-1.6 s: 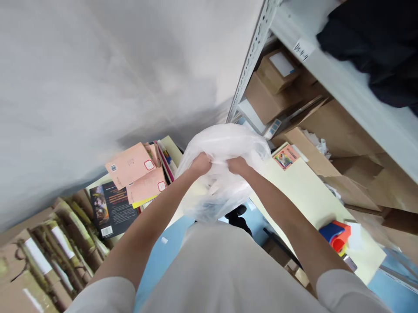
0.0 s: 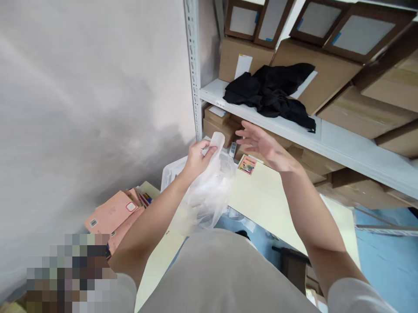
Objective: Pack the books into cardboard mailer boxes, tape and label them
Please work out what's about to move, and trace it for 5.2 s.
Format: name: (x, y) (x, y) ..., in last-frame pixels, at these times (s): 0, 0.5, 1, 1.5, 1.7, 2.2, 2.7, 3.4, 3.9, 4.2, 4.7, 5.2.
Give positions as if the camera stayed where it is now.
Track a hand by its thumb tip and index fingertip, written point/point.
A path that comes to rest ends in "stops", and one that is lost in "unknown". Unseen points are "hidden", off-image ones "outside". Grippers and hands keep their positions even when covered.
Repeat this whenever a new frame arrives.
white foam wrapping sheet: (209, 165) (243, 170) (298, 139) (293, 192) (280, 203) (264, 202) (268, 203) (261, 203) stops
small pink book: (247, 164) (247, 164) (247, 164) (247, 164) (247, 164) (247, 164) (247, 164) (247, 164) (248, 165) (249, 164) (265, 182) (283, 215)
left hand: (216, 148)/(213, 151) (253, 148)/(247, 130) (248, 168)/(241, 155) (256, 166)/(255, 165) (253, 174)/(250, 172) (239, 177)/(240, 178) (254, 194)/(255, 183) (244, 201)/(242, 184) (244, 170)/(242, 166) unknown
right hand: (246, 151)/(242, 133) (250, 156)/(255, 126) (348, 148)/(338, 147) (336, 213)/(332, 215) (315, 227)/(312, 228) (294, 226)/(294, 225) (285, 222)/(292, 215) (277, 220)/(288, 214) (257, 181)/(257, 176) (253, 174)/(252, 170) (276, 187)/(274, 189) (290, 224)/(289, 225)

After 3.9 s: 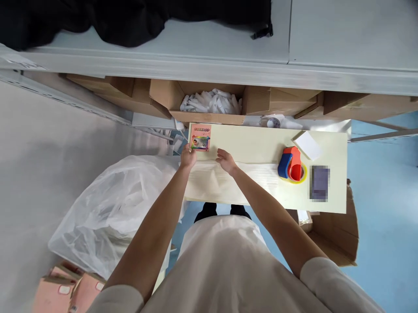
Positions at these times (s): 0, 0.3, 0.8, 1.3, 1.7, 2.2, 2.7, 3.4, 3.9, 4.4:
small pink book: (201, 137) (199, 137) (225, 158) (257, 183) (256, 183) (256, 183) (254, 182) (263, 179) (248, 179) (247, 179)
right hand: (215, 159)/(217, 148) (206, 153)/(205, 146) (237, 165)/(237, 165) (266, 193)/(266, 193) (270, 194)/(271, 187) (273, 191)/(268, 188) (265, 188)/(264, 187) (265, 194)/(267, 190) (258, 189)/(259, 181) (258, 189)/(257, 184)

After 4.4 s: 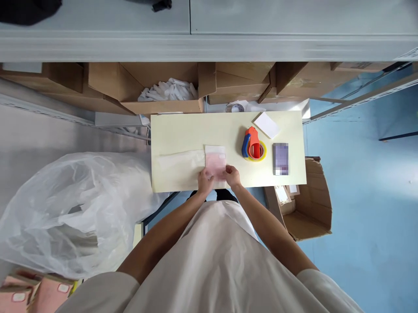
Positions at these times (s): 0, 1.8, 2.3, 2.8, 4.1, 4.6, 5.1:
white foam wrapping sheet: (204, 167) (216, 159) (205, 160) (205, 159) (166, 132) stops
small pink book: (216, 165) (222, 159) (205, 160) (205, 159) (164, 132) stops
left hand: (213, 177)/(209, 169) (220, 171)/(220, 170) unknown
right hand: (224, 172)/(224, 168) (221, 171)/(227, 167) (209, 172)/(213, 166) (211, 176)/(216, 166) (170, 155)/(172, 140) (189, 163)/(192, 152) (200, 180)/(202, 176)

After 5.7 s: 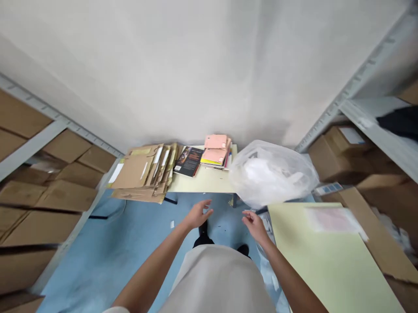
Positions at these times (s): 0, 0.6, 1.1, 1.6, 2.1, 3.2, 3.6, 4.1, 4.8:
cardboard mailer box: (133, 171) (113, 169) (97, 166) (76, 176) (103, 169) outside outside outside outside
right hand: (244, 218)/(242, 215) (154, 190)/(155, 187) (138, 186)/(142, 179) (141, 172)/(140, 171) (169, 165)/(169, 160) outside outside outside outside

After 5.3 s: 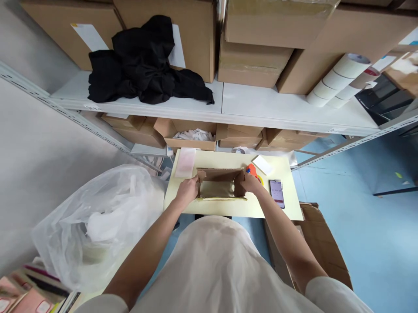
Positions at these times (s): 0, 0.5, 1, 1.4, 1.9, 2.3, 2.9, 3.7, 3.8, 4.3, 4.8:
blue and orange tape dispenser: (253, 174) (253, 174) (253, 174) (253, 174) (253, 174) (253, 174) (253, 174) (255, 175) (254, 175) (250, 171) (229, 176)
left hand: (194, 186)/(199, 180) (199, 197)/(200, 179) (202, 198)/(205, 185) (201, 188)/(200, 176) (202, 189)/(198, 171) (203, 191)/(202, 176) (207, 195)/(202, 178) (221, 202)/(222, 186) (222, 203)/(222, 186) (221, 205)/(221, 187) (215, 195)/(219, 185)
right hand: (241, 183)/(239, 182) (238, 182)/(235, 180) (239, 200)/(237, 183) (237, 192)/(236, 183) (236, 192)/(236, 177) (235, 196)/(235, 182) (232, 201)/(236, 184) (247, 187)/(248, 181) (246, 185)/(248, 181) (252, 179)/(252, 179) (239, 168)/(245, 179)

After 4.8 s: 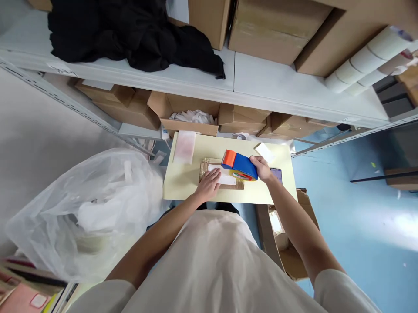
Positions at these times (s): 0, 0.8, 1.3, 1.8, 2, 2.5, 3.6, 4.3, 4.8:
cardboard mailer box: (221, 175) (220, 178) (220, 178) (220, 178) (220, 178) (222, 177) (223, 176) (227, 173) (229, 170)
blue and orange tape dispenser: (240, 165) (232, 170) (232, 170) (235, 173) (231, 176) (229, 176) (239, 174) (266, 172) (277, 173)
left hand: (220, 184)/(223, 174) (218, 165)/(217, 168) (215, 165)/(217, 168) (196, 169)/(195, 171) (194, 173)/(193, 176) (203, 174)/(201, 171) (208, 190)/(215, 161) (228, 192)/(230, 164) (247, 186)/(249, 165)
right hand: (250, 157)/(254, 169) (239, 164)/(249, 170) (240, 163)/(248, 171) (239, 167)/(251, 173) (236, 169)/(247, 176) (233, 169)/(243, 177) (237, 168)/(247, 177) (263, 171)/(271, 176) (273, 173)/(279, 179)

